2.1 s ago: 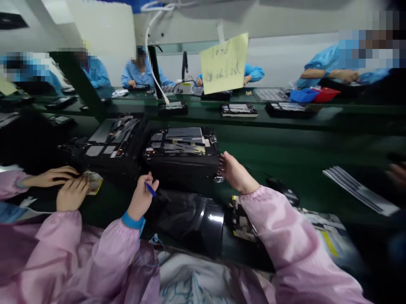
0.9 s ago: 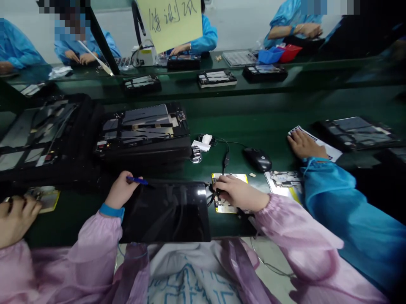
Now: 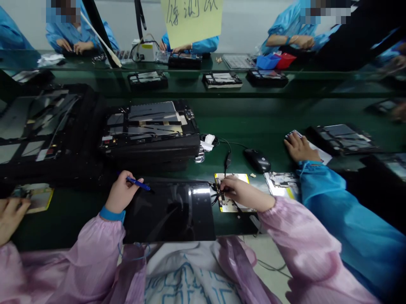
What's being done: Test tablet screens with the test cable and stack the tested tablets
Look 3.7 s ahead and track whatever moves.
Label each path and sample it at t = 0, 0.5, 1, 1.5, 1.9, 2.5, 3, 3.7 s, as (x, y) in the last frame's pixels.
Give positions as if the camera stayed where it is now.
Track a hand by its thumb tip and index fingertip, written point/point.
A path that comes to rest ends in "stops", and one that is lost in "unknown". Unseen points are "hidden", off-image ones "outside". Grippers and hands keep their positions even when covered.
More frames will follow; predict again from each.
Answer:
blue pen: (139, 184) (139, 189) (138, 196) (98, 237) (118, 234) (146, 220) (178, 215) (175, 214)
black tablet screen assembly: (170, 210) (171, 211) (172, 212) (178, 210) (178, 206) (177, 195) (176, 202) (179, 200)
left hand: (142, 179)/(133, 179) (142, 184)/(133, 183) (141, 192)/(132, 192) (118, 207)/(104, 216) (134, 217)/(123, 222) (171, 209)/(176, 214) (202, 219)/(201, 224) (199, 213)/(191, 213)
right hand: (227, 194)/(221, 194) (225, 193)/(223, 196) (227, 197)/(226, 198) (219, 219)/(228, 227) (218, 211)/(211, 202) (184, 215)/(180, 207) (200, 158)/(199, 159) (205, 219)/(202, 222)

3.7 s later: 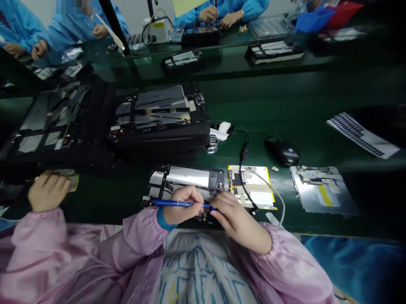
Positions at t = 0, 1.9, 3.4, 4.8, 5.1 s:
blue pen: (179, 203) (159, 200) (138, 204) (120, 213) (107, 235)
black tablet screen assembly: (187, 189) (217, 88) hidden (159, 93) (159, 93)
black tablet screen assembly: (159, 109) (159, 109) (151, 116) (173, 201) (174, 197)
left hand: (204, 204)/(196, 204) (175, 195)/(176, 196) (148, 184)/(153, 186) (139, 195)/(131, 199) (124, 200)/(113, 216)
right hand: (211, 211)/(208, 213) (241, 80)/(240, 77) (196, 100)/(207, 75) (208, 205)/(200, 209) (221, 211)/(201, 209)

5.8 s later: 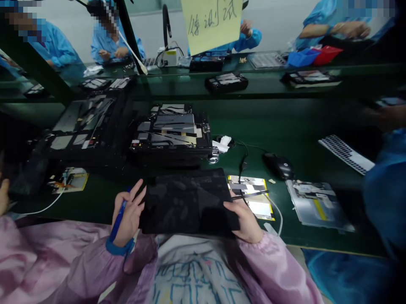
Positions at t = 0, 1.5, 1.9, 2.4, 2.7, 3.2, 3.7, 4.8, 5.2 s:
blue pen: (119, 220) (227, 191) (227, 191) (226, 192) (228, 192) (232, 192) (233, 187) (237, 201) (239, 202)
black tablet screen assembly: (188, 203) (228, 192) stops
left hand: (139, 198)/(130, 201) (231, 183)/(231, 186) (230, 184)/(230, 186) (231, 184)/(230, 186) (231, 185)/(230, 186) (232, 185)/(232, 185) (241, 181)/(236, 179) (238, 192)/(239, 194) (236, 193)/(239, 195)
right hand: (222, 203)/(215, 196) (238, 201)/(238, 189) (238, 202)/(238, 190) (238, 202)/(238, 189) (237, 201)/(238, 189) (237, 201)/(235, 189) (258, 196)/(254, 189) (248, 202)/(243, 195) (246, 203)/(240, 192)

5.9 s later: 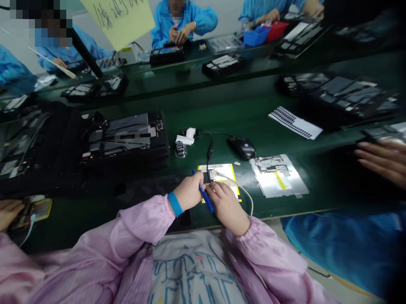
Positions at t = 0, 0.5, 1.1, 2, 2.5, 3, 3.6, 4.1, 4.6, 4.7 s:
blue pen: (205, 194) (216, 190) (214, 181) (97, 210) (111, 211) (104, 209) (109, 214) (105, 215) (96, 215) (97, 214)
black tablet screen assembly: (152, 201) (152, 201) (152, 201) (152, 201) (149, 217) (149, 221) (152, 217) (147, 218) (141, 226) (142, 225)
left hand: (203, 186)/(202, 187) (210, 181)/(211, 178) (212, 175)/(214, 174) (105, 197)/(99, 199) (115, 202)/(111, 204) (113, 197)/(111, 203) (116, 198)/(112, 204) (111, 199)/(109, 207) (104, 199)/(107, 207) (105, 199)/(107, 207)
right hand: (212, 196)/(202, 186) (212, 194)/(205, 191) (209, 190)/(207, 189) (214, 177)/(213, 167) (212, 187)/(209, 175) (190, 217)/(184, 191) (155, 244)/(143, 226) (133, 239)/(123, 219) (114, 197)/(115, 200) (113, 198)/(115, 201)

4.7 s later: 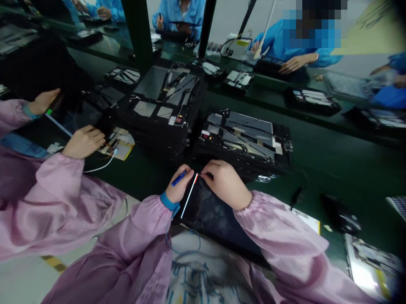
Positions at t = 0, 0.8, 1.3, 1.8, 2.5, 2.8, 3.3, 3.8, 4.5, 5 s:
blue pen: (180, 178) (177, 171) stops
black tablet screen assembly: (221, 218) (222, 201) (230, 205) (235, 213) (232, 211) (233, 212) (234, 213) (233, 214) (234, 210) (233, 210)
clear protective film: hidden hidden hidden (237, 289) (240, 291) (351, 246) (358, 235) (314, 266) (238, 272) (360, 238)
left hand: (195, 170)/(189, 177) (196, 167)/(186, 167) (202, 170)/(187, 167) (200, 176)/(187, 171) (199, 175)/(187, 171) (200, 175)/(188, 171) (200, 176)/(189, 172) (201, 176)/(190, 172) (203, 173)/(191, 171) (201, 173)/(191, 170)
right hand: (203, 174)/(201, 177) (263, 192)/(261, 199) (293, 230)/(288, 226) outside/(245, 282) (268, 294)/(265, 284) (365, 230)/(348, 221) (371, 199)/(366, 200) (325, 230)/(311, 224) (237, 283)/(235, 248) (388, 184)/(358, 179)

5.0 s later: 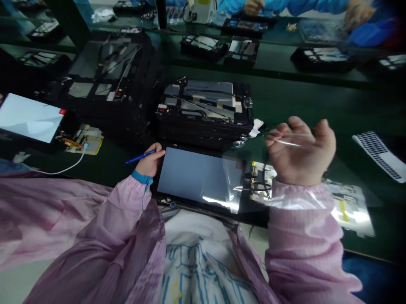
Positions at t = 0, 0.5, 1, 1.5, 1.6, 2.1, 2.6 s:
left hand: (166, 152)/(157, 152) (157, 142)/(156, 154) (158, 142)/(156, 154) (160, 146)/(157, 154) (161, 146)/(158, 154) (164, 149)/(158, 151) (167, 149)/(158, 149)
right hand: (317, 121)/(292, 123) (185, 189)/(183, 169) (234, 200)/(246, 174) (211, 210)/(204, 197) (208, 209)/(199, 199) (232, 191)/(228, 181) (272, 180)/(271, 183)

